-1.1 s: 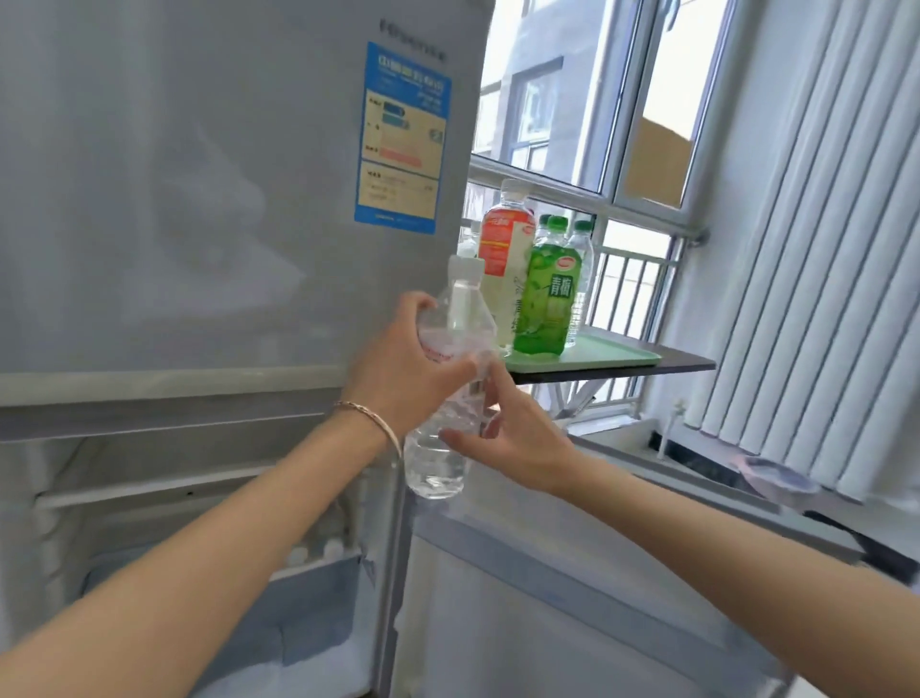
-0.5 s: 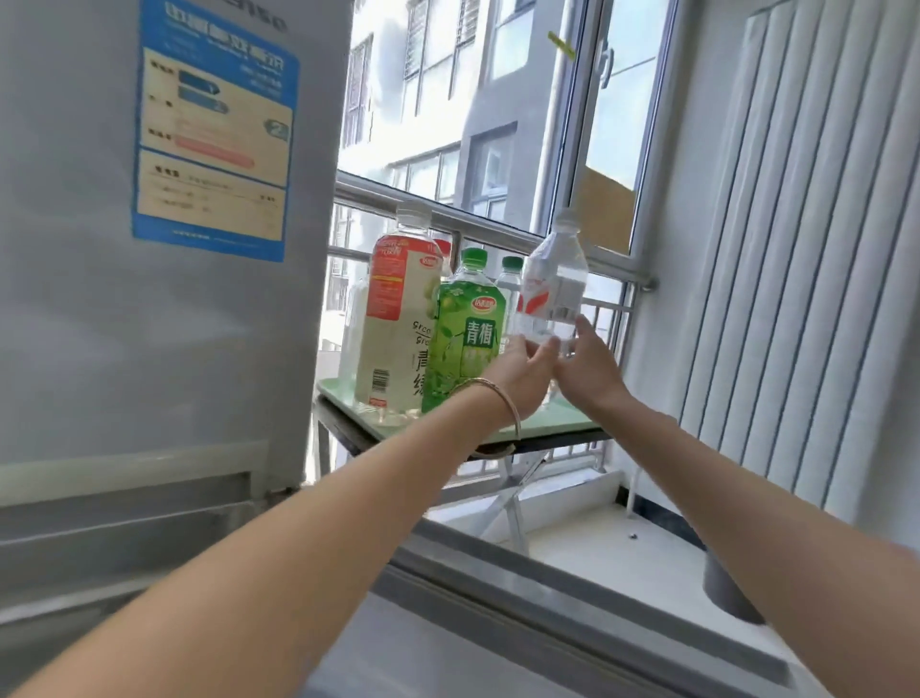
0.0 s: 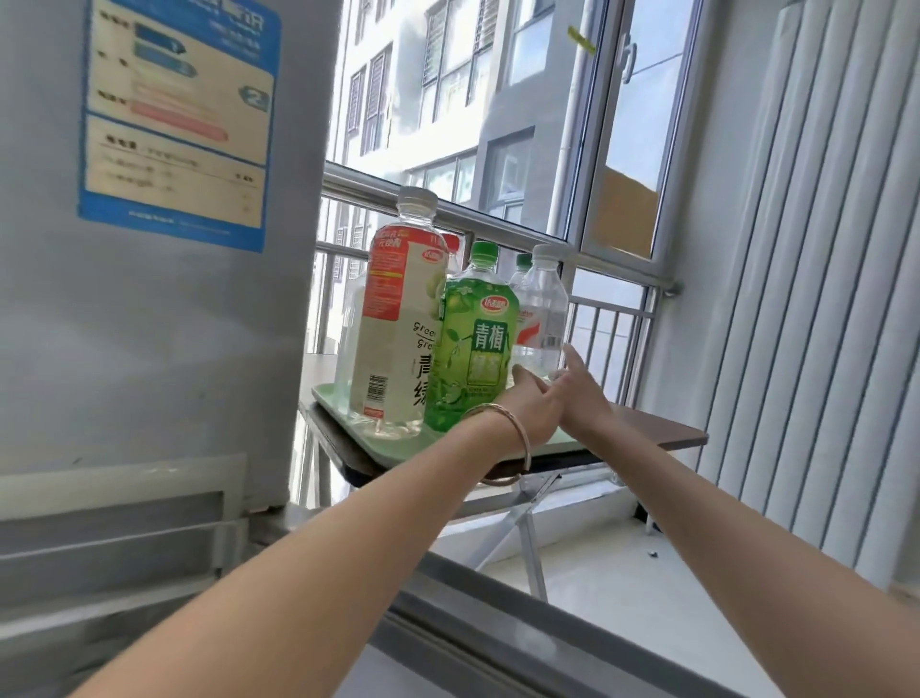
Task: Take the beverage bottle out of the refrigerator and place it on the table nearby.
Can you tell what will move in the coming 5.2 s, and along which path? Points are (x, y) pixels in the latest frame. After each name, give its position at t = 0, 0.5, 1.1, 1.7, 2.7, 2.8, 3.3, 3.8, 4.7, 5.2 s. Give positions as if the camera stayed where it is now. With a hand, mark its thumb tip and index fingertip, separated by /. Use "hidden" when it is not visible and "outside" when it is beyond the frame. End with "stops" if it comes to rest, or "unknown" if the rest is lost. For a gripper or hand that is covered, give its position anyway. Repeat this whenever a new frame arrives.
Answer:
tea bottle with white cap and dark green neck band: hidden hidden outside outside (177, 601) (246, 528) (455, 305) (425, 340) (406, 323) (406, 323)
left hand: (566, 375)/(522, 373) (377, 398)/(369, 389) outside outside (204, 592)/(204, 507) (274, 524)/(255, 443) (459, 302)/(433, 241) (423, 370)/(411, 292) outside outside
right hand: (521, 378)/(555, 359) (367, 413)/(364, 399) outside outside (165, 586)/(350, 402) (208, 584)/(388, 415) (379, 384)/(470, 307) (385, 409)/(462, 341) outside outside

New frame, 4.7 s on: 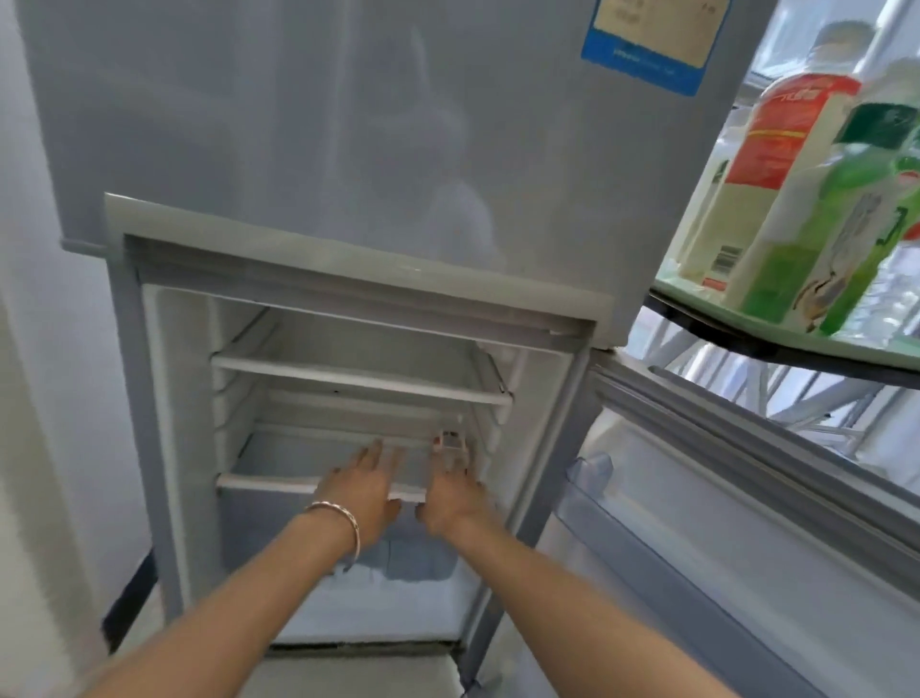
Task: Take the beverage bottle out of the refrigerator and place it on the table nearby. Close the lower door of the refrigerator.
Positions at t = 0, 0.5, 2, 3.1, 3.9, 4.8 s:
clear water bottle with red and white label: (451, 450) (451, 450) outside outside stops
grey lower refrigerator door: (747, 561) (747, 561) (747, 561) (814, 686) (637, 656) (355, 532)
left hand: (400, 498)/(402, 439) (397, 507)/(400, 454) outside (787, 446)/(763, 420) (703, 471)/(691, 401) (276, 442)/(256, 310)
right hand: (417, 511)/(431, 456) (436, 522)/(436, 487) outside (857, 480)/(840, 489) (858, 630)/(744, 566) (309, 458)/(357, 331)

